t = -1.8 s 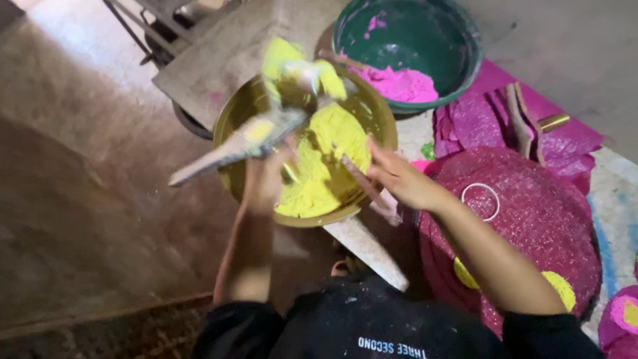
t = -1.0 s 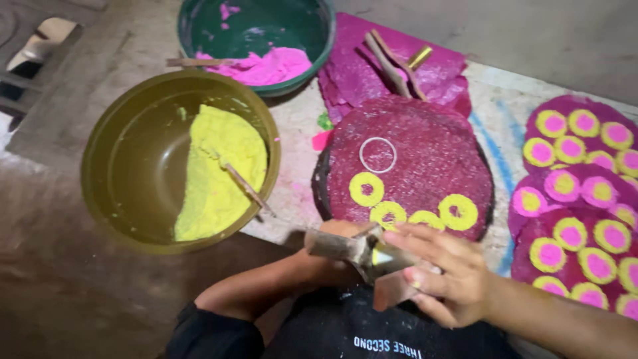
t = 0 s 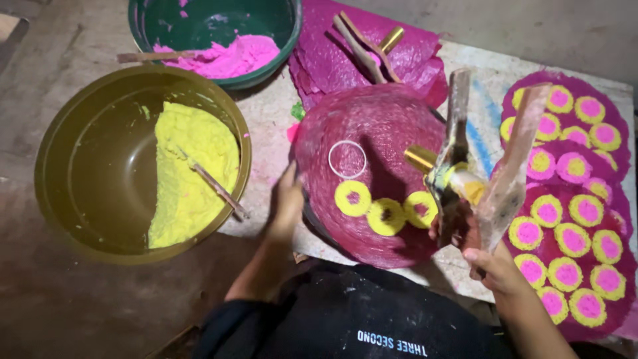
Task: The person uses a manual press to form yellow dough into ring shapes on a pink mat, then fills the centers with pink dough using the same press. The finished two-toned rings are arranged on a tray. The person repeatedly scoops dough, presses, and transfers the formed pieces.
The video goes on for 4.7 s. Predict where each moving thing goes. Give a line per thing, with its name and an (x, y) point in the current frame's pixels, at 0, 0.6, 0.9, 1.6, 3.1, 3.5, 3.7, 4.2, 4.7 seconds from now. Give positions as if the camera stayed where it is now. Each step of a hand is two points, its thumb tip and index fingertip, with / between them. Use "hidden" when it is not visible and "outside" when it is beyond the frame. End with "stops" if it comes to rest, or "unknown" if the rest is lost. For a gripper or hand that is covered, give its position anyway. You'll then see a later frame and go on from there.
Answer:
wooden dough press with brass barrel: (467, 184) (380, 205) (397, 202) (371, 165) (466, 190) (491, 194) (498, 192) (483, 188) (460, 187)
white guide ring: (347, 160) (347, 160) (347, 160) (347, 160) (344, 176) (352, 176) (353, 145) (336, 174) (336, 174)
round dark pink mat on turntable: (374, 176) (380, 172) (380, 172) (380, 172) (380, 172) (380, 172) (380, 172) (385, 182) (389, 185)
left hand: (303, 176)/(298, 160) (287, 151)/(327, 120) (315, 155)/(338, 130) (289, 117)/(305, 109) (348, 210)/(352, 156) (353, 202)/(354, 150) (346, 151)/(325, 112) (332, 205)/(311, 171) (332, 221)/(324, 188)
right hand: (469, 256)/(448, 204) (437, 225)/(395, 231) (452, 209)/(425, 228) (404, 168)/(406, 203) (518, 230)/(452, 220) (539, 246)/(464, 226) (543, 245)/(466, 222) (524, 237)/(458, 215) (505, 230)/(440, 213)

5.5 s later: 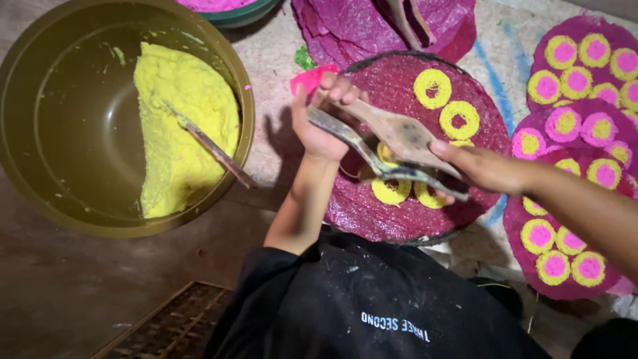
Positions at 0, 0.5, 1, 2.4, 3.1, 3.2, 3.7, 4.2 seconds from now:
wooden dough press with brass barrel: (399, 145) (381, 137) (357, 137) (556, 181) (450, 129) (433, 125) (438, 120) (437, 129)
white guide ring: (356, 160) (356, 160) (356, 160) (432, 143) (420, 144) stops
left hand: (295, 86)/(325, 89) (300, 96)/(312, 99) (277, 85)/(291, 93) (419, 164)/(430, 106) (379, 58)/(394, 73) (360, 57)/(374, 75) (367, 62)/(378, 81) (367, 69)/(380, 87)
right hand: (436, 145)/(429, 185) (411, 143)/(423, 169) (387, 146)/(395, 166) (593, 230)/(513, 209) (486, 131)/(483, 174) (468, 129)/(475, 170) (470, 128)/(478, 146) (468, 134)/(473, 156)

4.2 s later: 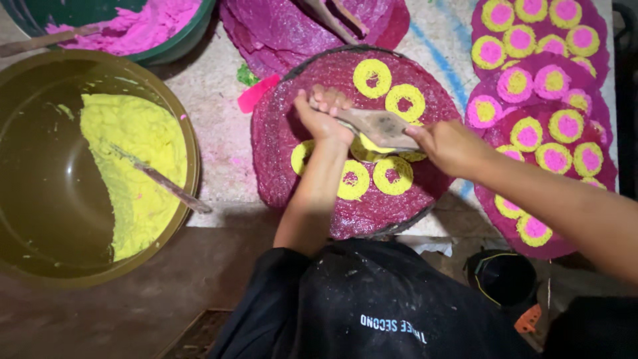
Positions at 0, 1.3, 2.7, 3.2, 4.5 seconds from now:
wooden dough press with brass barrel: (381, 130) (508, 146) (118, 346) outside (15, 256)
wooden spatula with yellow dough: (163, 182) (163, 182) (163, 182) (184, 188) (123, 181)
white guide ring: (367, 144) (359, 125) (255, 168) stops
left hand: (303, 88)/(318, 101) (360, 154)/(343, 95) outside (23, 257)/(6, 255) (26, 262)/outside
right hand: (408, 129)/(422, 148) (541, 183)/(492, 186) (228, 347)/(232, 295) (135, 194)/(144, 160) (133, 179)/(132, 176)

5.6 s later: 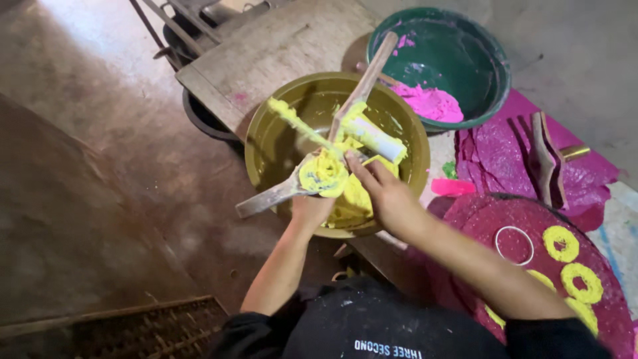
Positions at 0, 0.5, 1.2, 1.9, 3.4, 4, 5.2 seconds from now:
wooden dough press with brass barrel: (331, 155) (313, 139) (312, 137) (316, 171) (270, 120) (477, 283) (599, 356)
wooden spatula with yellow dough: (339, 153) (362, 179) (351, 195) (434, 189) (355, 193) stops
round dark pink mat on turntable: (528, 274) (528, 274) (528, 274) (528, 274) (528, 274) (528, 274) (485, 293)
left hand: (338, 172)/(329, 154) (320, 153)/(306, 132) (315, 154)/(310, 126) (326, 187)/(327, 165) (289, 147)/(284, 127) (456, 304)/(473, 278) (423, 233)/(424, 222)
right hand: (374, 188)/(348, 152) (385, 199)/(373, 174) (379, 216)/(365, 196) (422, 208)/(411, 189) (370, 205)/(360, 179) (572, 335)/(575, 300) outside

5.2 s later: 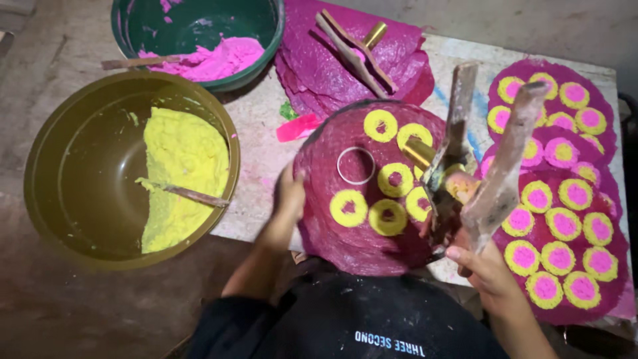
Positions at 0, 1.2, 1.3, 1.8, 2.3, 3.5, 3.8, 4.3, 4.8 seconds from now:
wooden dough press with brass barrel: (464, 186) (449, 186) (433, 185) (388, 178) (358, 153) (408, 167) (467, 173) (483, 193) (372, 208)
white guide ring: (356, 166) (351, 179) (350, 179) (350, 178) (350, 178) (350, 178) (351, 180) (344, 216) (343, 215)
left hand: (302, 172)/(300, 160) (342, 184)/(348, 168) (349, 177)/(356, 161) (315, 137)/(331, 120) (280, 116)/(294, 110) (350, 133)/(353, 121) (351, 203)/(359, 148) (344, 240)/(344, 186) (270, 155)/(309, 153)
right hand: (452, 251)/(457, 217) (436, 244)/(430, 212) (436, 240)/(419, 211) (439, 183)/(420, 216) (391, 160)/(401, 194) (444, 173)/(445, 209) (514, 206)/(459, 204) (532, 234)/(461, 228) (411, 206)/(408, 245)

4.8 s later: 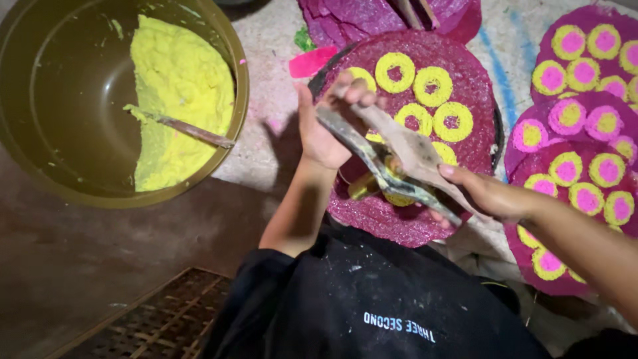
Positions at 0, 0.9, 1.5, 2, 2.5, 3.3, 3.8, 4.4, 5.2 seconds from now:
wooden dough press with brass barrel: (404, 165) (371, 132) (423, 146) (485, 162) (490, 170) (496, 173) (495, 171) (356, 294) (110, 168)
white guide ring: (362, 168) (359, 166) (359, 166) (359, 166) (363, 171) (360, 161) (337, 127) (322, 128) (322, 128)
left hand: (292, 86)/(341, 88) (290, 82)/(303, 92) (335, 120)/(345, 105) (337, 183)/(338, 169) (353, 186)/(353, 182) (363, 191)/(343, 130) (348, 152)/(316, 88) (333, 260)/(347, 246) (119, 211)/(126, 184)
right hand: (445, 166)/(430, 207) (401, 142)/(409, 151) (471, 160)/(467, 191) (527, 201)/(468, 202) (525, 208)/(466, 206) (525, 211)/(468, 210) (523, 213)/(469, 206) (422, 308)/(412, 239) (167, 45)/(128, 54)

